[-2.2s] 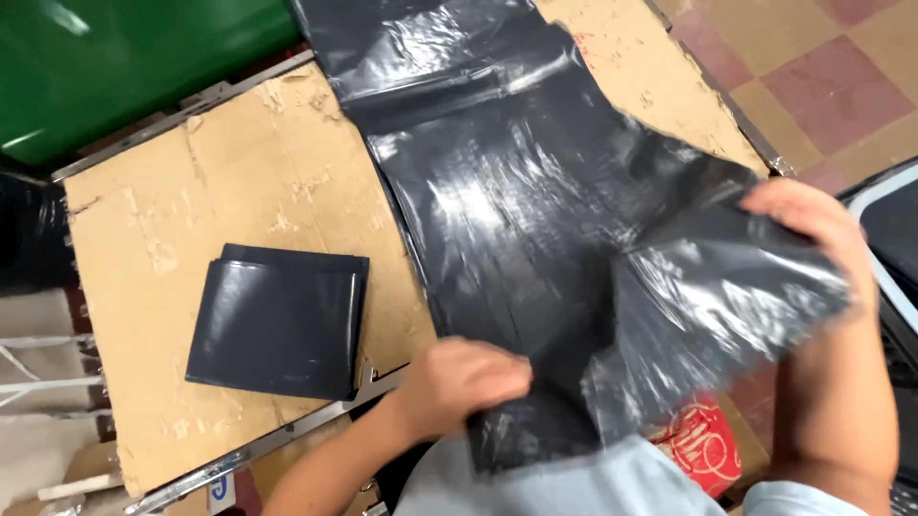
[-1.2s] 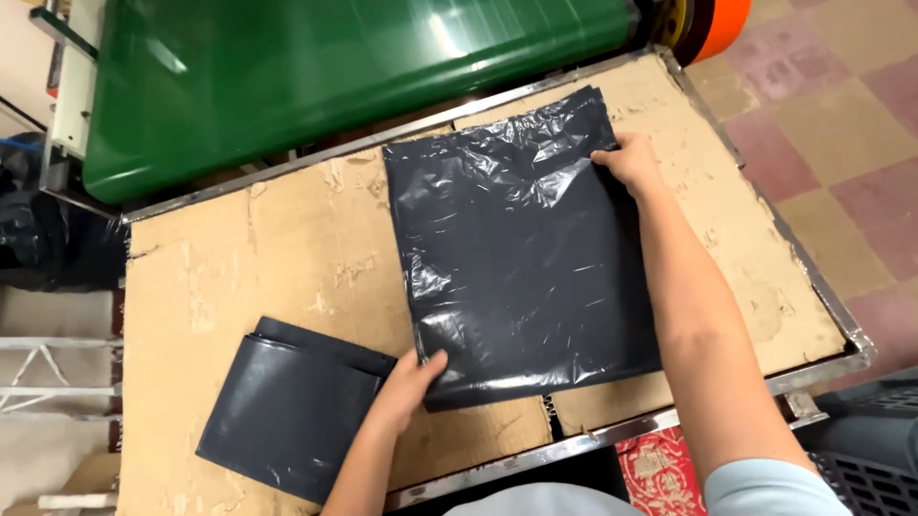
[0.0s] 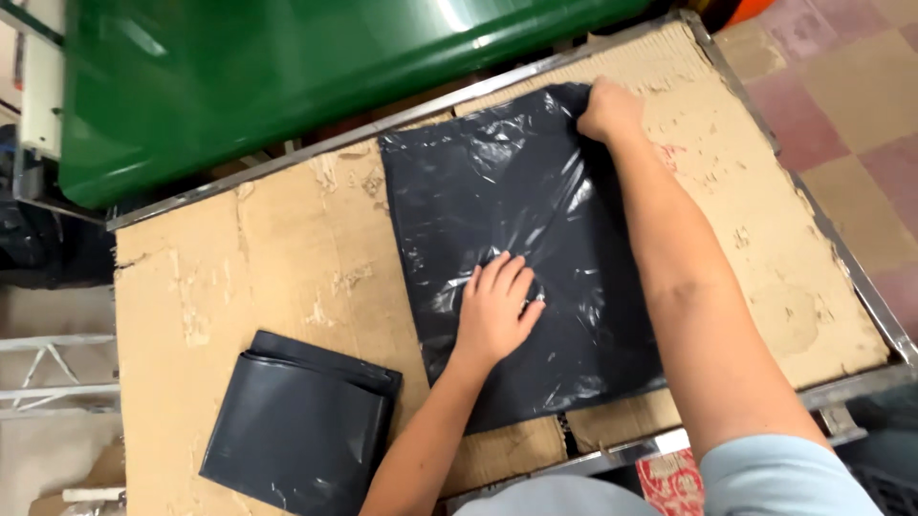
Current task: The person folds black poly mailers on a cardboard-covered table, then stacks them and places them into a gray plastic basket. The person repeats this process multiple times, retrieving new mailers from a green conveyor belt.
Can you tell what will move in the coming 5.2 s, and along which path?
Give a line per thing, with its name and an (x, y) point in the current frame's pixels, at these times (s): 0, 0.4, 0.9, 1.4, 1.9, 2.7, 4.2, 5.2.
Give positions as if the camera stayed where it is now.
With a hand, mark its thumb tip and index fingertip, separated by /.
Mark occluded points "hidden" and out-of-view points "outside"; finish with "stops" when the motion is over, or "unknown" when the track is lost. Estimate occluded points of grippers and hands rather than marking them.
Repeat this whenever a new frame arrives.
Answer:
folded black poly mailer bundle: (301, 424) (301, 424) (301, 424) (301, 424) (301, 424) (301, 424) (323, 373) hidden
black poly mailer bundle: (528, 251) (541, 294) (535, 299) (541, 304) (538, 282) (633, 314) (514, 252) (304, 375)
left hand: (539, 299)/(529, 272) (374, 225)/(439, 225) (419, 272)/(394, 251) (518, 304)/(492, 259) (484, 394)/(474, 386) (552, 252)/(568, 306) (260, 368)/(245, 361) (255, 372)/(228, 368)
right hand: (587, 122)/(600, 92) (649, 217)/(644, 213) (697, 319)/(668, 315) (508, 273)/(522, 228) (532, 381)/(515, 325) (674, 400)/(652, 399) (571, 240)/(571, 222) (324, 368)/(312, 327)

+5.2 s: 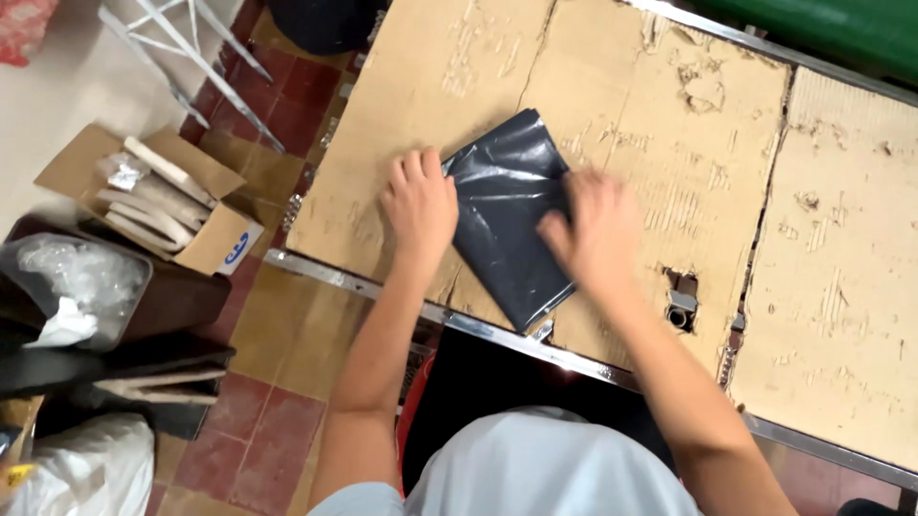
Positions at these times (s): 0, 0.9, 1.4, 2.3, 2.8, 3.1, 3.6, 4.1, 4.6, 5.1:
black poly mailer bundle: (509, 218) (556, 244) (887, 479) outside outside hidden hidden hidden hidden hidden
left hand: (458, 183)/(442, 161) (558, 184)/(547, 156) (890, 423)/outside (857, 473)/(861, 463) (833, 466)/(833, 451) (792, 410)/(797, 404) (679, 231)/(676, 224) (663, 38)/(643, 47) outside/(652, 9) (645, 23)/(610, 46)
right hand: (542, 225)/(564, 183) (599, 268)/(655, 217) outside outside outside unknown

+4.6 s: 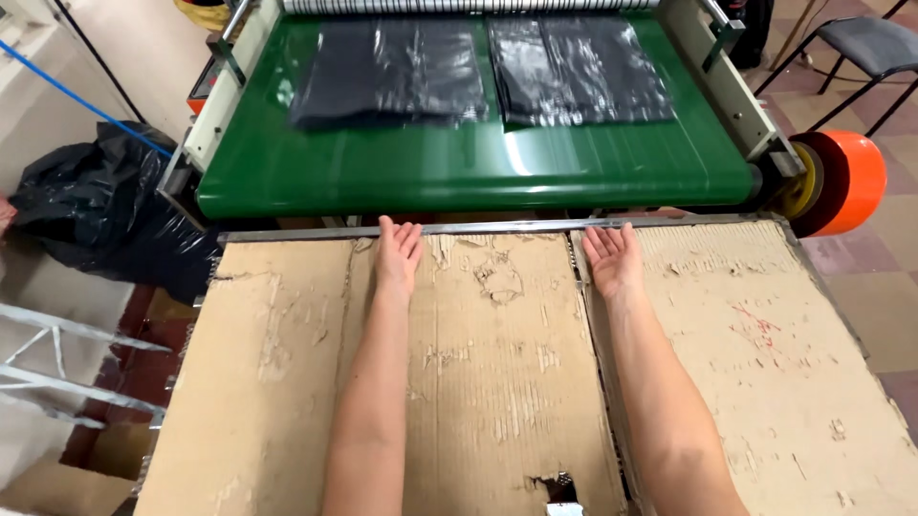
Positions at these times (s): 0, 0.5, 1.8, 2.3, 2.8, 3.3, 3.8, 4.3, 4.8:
black poly mailer bundle: (390, 72) (385, 164) (366, 401) (372, 385) (370, 407) (368, 414) (355, 431) (355, 415) outside
black poly mailer bundle: (578, 69) (605, 168) (656, 318) stops
left hand: (380, 213)/(397, 225) (371, 253)/(368, 267) outside outside/(216, 495) outside outside outside outside outside
right hand: (628, 223)/(610, 228) (644, 256)/(642, 260) outside outside outside/(490, 499) outside/(501, 510) outside outside outside

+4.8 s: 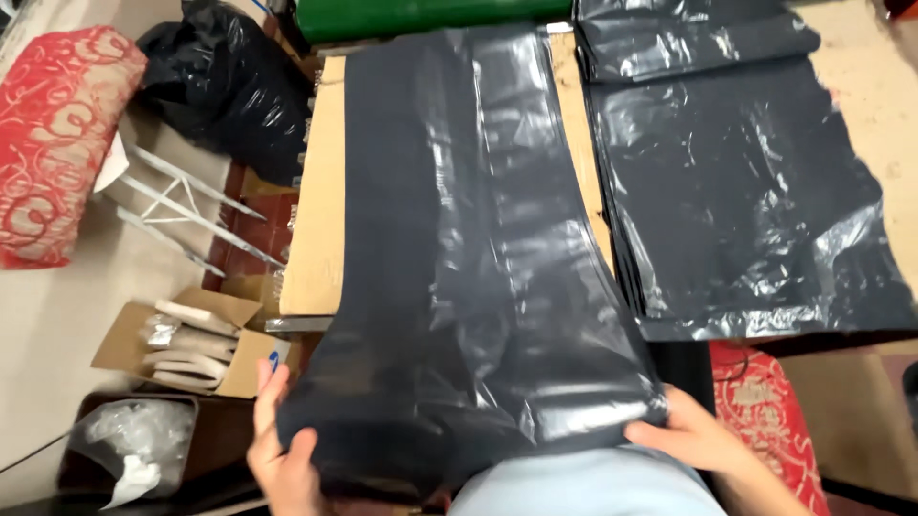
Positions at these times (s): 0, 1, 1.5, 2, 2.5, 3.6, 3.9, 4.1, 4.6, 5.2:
black poly mailer bundle: (459, 258) (472, 164) (470, 168) (482, 192) (472, 224) (473, 218) (465, 265) (472, 236) (416, 249) (398, 237)
black poly mailer bundle: (732, 165) (732, 165) (732, 165) (732, 165) (732, 165) (732, 165) (732, 165) (732, 165) (732, 165) (688, 220)
left hand: (311, 425)/(292, 382) (386, 262)/(374, 278) (461, 184)/(450, 165) (476, 171)/(466, 167) (343, 174)/(369, 183) (400, 301)/(388, 299) (446, 261)/(448, 275) (365, 226)/(404, 240) (353, 253)/(330, 242) (580, 305)/(609, 281)
right hand: (629, 430)/(606, 409) (593, 235)/(606, 206) (489, 230)/(477, 198) (524, 111)/(526, 68) (551, 229)/(546, 230) (442, 297)/(443, 246) (492, 332)/(474, 328) (524, 267)/(516, 283) (591, 321)/(606, 286) (585, 346)/(620, 298)

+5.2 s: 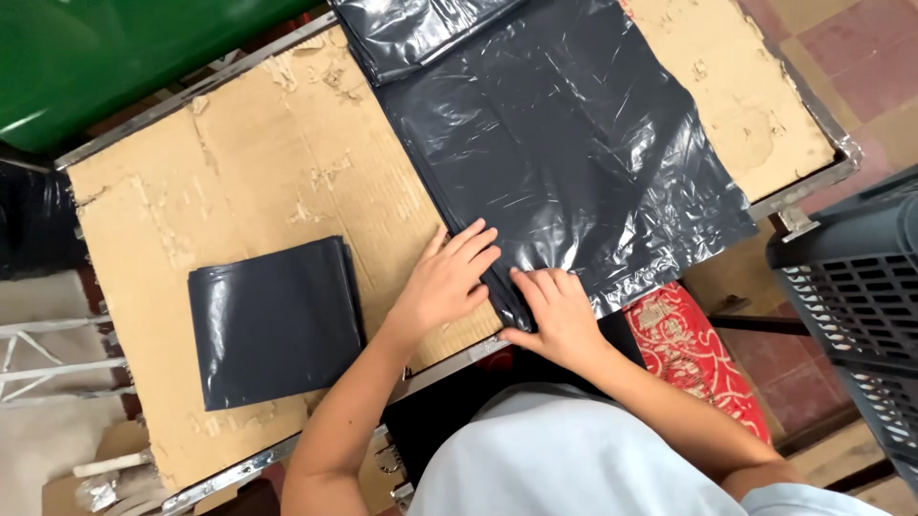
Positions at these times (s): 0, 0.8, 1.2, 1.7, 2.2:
black poly mailer bundle: (552, 143) (545, 201) (542, 266) (477, 162) (470, 159)
left hand: (480, 291)/(497, 253) (561, 334)/(593, 329) outside/(471, 447) (392, 229)/(380, 217) (501, 153)/(475, 111)
right hand: (497, 337)/(512, 271) (686, 248)/(684, 255) (787, 290)/(765, 301) (543, 60)/(552, 51) (520, 26)/outside

